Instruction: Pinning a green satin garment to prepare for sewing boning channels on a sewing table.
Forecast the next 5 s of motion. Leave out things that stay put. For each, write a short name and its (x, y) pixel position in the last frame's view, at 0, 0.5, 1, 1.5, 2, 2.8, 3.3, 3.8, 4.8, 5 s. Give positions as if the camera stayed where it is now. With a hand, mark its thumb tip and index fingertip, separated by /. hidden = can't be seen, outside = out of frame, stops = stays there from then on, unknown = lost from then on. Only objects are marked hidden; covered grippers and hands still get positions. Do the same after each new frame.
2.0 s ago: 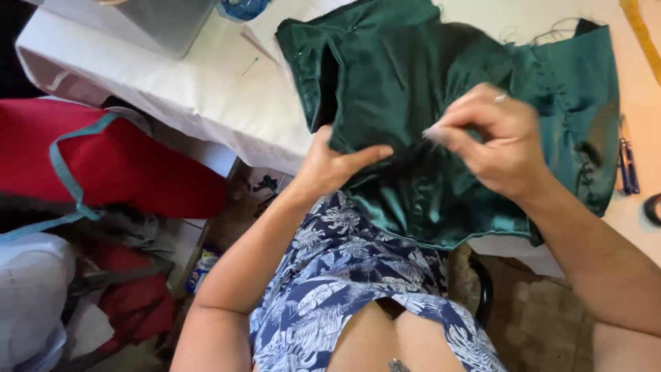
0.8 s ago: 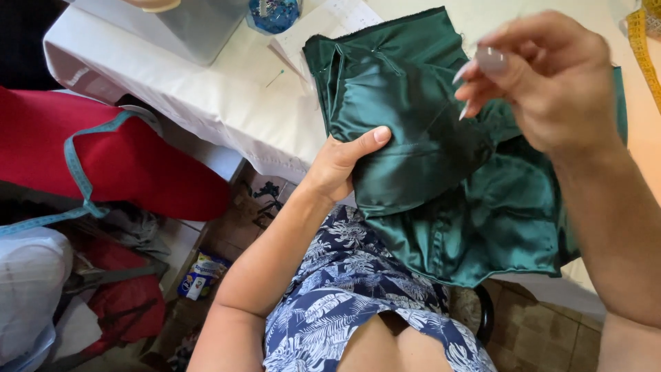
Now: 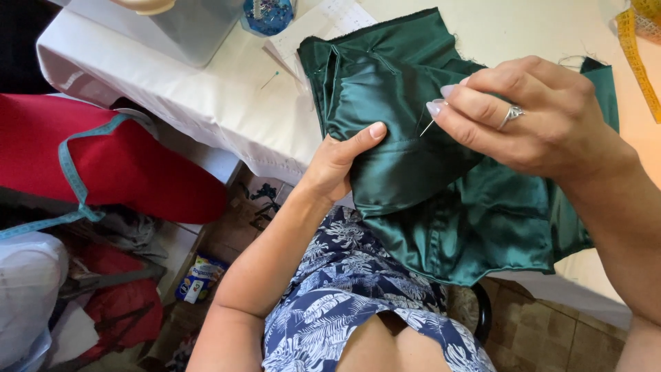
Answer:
green satin garment: (449, 160) (445, 161) (442, 159) (444, 162) (454, 146) (488, 141) (482, 140) (486, 139) (476, 143) (482, 145)
straight sewing pin: (428, 127) (424, 134) (412, 129) (406, 135) (398, 143) (426, 130) (426, 131) (437, 126) hidden hidden
left hand: (383, 129)/(390, 111) (387, 129)/(395, 114) (382, 122)/(387, 107) (399, 168)/(362, 96) (381, 166)/(386, 128) (414, 131)/(420, 117) (416, 136)/(419, 121) (416, 136)/(417, 125) (422, 140)/(413, 130) (426, 133)/(420, 118)
right hand: (442, 105)/(436, 110) (432, 117)/(428, 118) (435, 126)/(416, 126) (421, 124)/(413, 127) (411, 139)/(405, 145) (432, 132)/(430, 134) (433, 138)/(430, 133) (449, 131)/(441, 123) (436, 146)/(449, 113) (436, 146)/(449, 109)

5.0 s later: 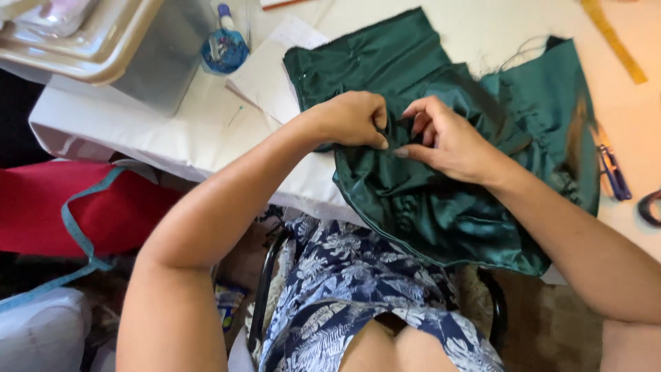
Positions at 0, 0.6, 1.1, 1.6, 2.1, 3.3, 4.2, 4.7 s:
green satin garment: (444, 145) (446, 144) (447, 150) (452, 146) (447, 158) (429, 154) (416, 165) (421, 161)
left hand: (385, 143)/(379, 128) (383, 151)/(380, 137) (377, 141)/(377, 144) (389, 151)/(377, 145) (365, 157)/(349, 165) (360, 214)/(364, 145) (316, 201)/(301, 126) (317, 152)/(303, 161)
right hand: (399, 153)/(407, 115) (399, 159)/(402, 129) (400, 159)/(403, 133) (400, 161)/(406, 142) (388, 167)/(391, 150) (361, 181)/(356, 180) unknown

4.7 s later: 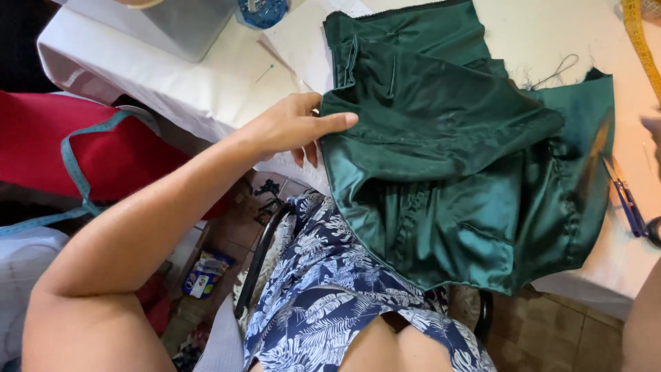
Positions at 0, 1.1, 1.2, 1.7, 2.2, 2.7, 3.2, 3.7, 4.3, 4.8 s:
green satin garment: (460, 145) (435, 138) (436, 136) (430, 137) (432, 138) (433, 134) (437, 127) (439, 123) (440, 116) (454, 104)
straight sewing pin: hidden hidden hidden hidden (372, 130) (365, 180) hidden hidden hidden hidden
left hand: (355, 119)/(334, 129) (348, 166)/(335, 116) (347, 167)/(333, 116) (347, 168)/(333, 116) (347, 170)/(331, 114) (349, 151)/(331, 115) (348, 116)/(327, 109) (329, 37)/(309, 41) (325, 122)/(359, 122) (349, 148)/(363, 151)

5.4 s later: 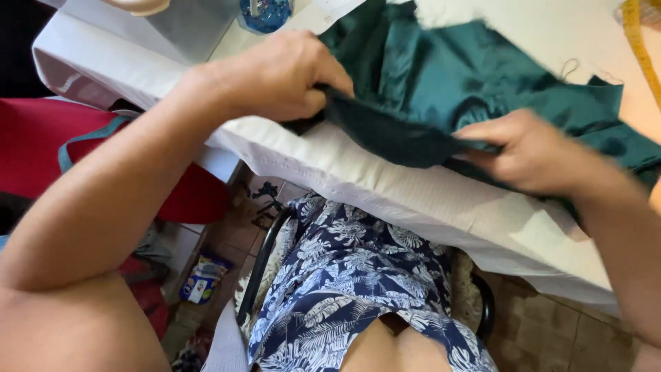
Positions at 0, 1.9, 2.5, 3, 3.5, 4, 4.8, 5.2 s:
green satin garment: (454, 103) (406, 140) (401, 149) (408, 133) (412, 139) (415, 135) (413, 138) (413, 124)
left hand: (310, 96)/(336, 107) (304, 163)/(317, 162) (313, 155)/(330, 150) (320, 154)/(326, 143) (323, 155)/(338, 152) (303, 166)/(303, 181) (309, 180)/(313, 193) (337, 181)/(338, 184)

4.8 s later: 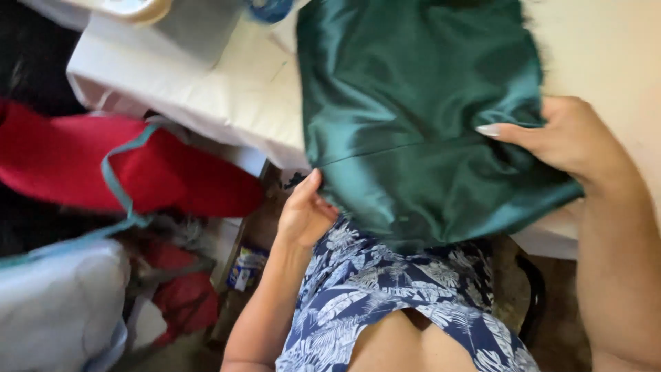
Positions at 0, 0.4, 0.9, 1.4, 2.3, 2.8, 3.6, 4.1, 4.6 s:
green satin garment: (423, 119) (421, 103) (439, 71) (462, 71) (458, 68) (422, 105) (431, 114) stops
left hand: (319, 173)/(324, 185) (337, 174)/(337, 178) (465, 222)/(468, 156) (475, 145)/(483, 144) (504, 105)/(472, 116) (458, 132)/(474, 123) (476, 134)/(502, 119) (519, 123)/(528, 115) (485, 100)/(505, 86)
right hand: (485, 131)/(498, 128) (485, 132)/(499, 131) (499, 179)/(521, 164) (510, 178)/(501, 166) (483, 185)/(495, 168) (531, 172)/(548, 142) (484, 155)/(498, 136) (469, 168)/(498, 131) (452, 185)/(494, 134)

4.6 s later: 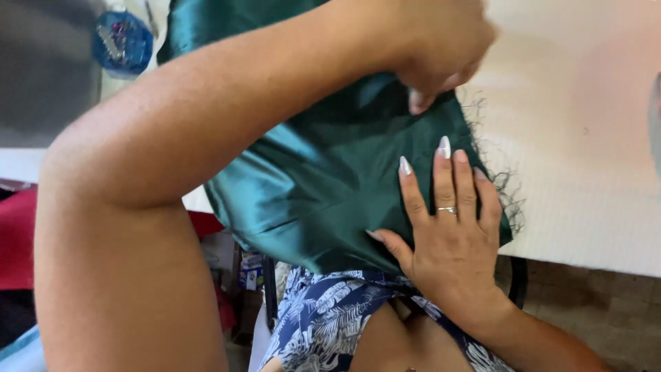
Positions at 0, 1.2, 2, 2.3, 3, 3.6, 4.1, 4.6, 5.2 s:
green satin garment: (341, 139) (336, 142) (319, 146) (315, 145) (327, 149) (334, 140) (340, 119) (342, 129) (342, 130)
right hand: (372, 227)/(405, 164) (367, 224)/(403, 159) (372, 213)/(405, 160) (372, 209)/(403, 159) (388, 205)/(424, 155) (404, 189)/(436, 148) (395, 164)/(444, 136) (392, 163)/(441, 133) (385, 162)/(443, 128)

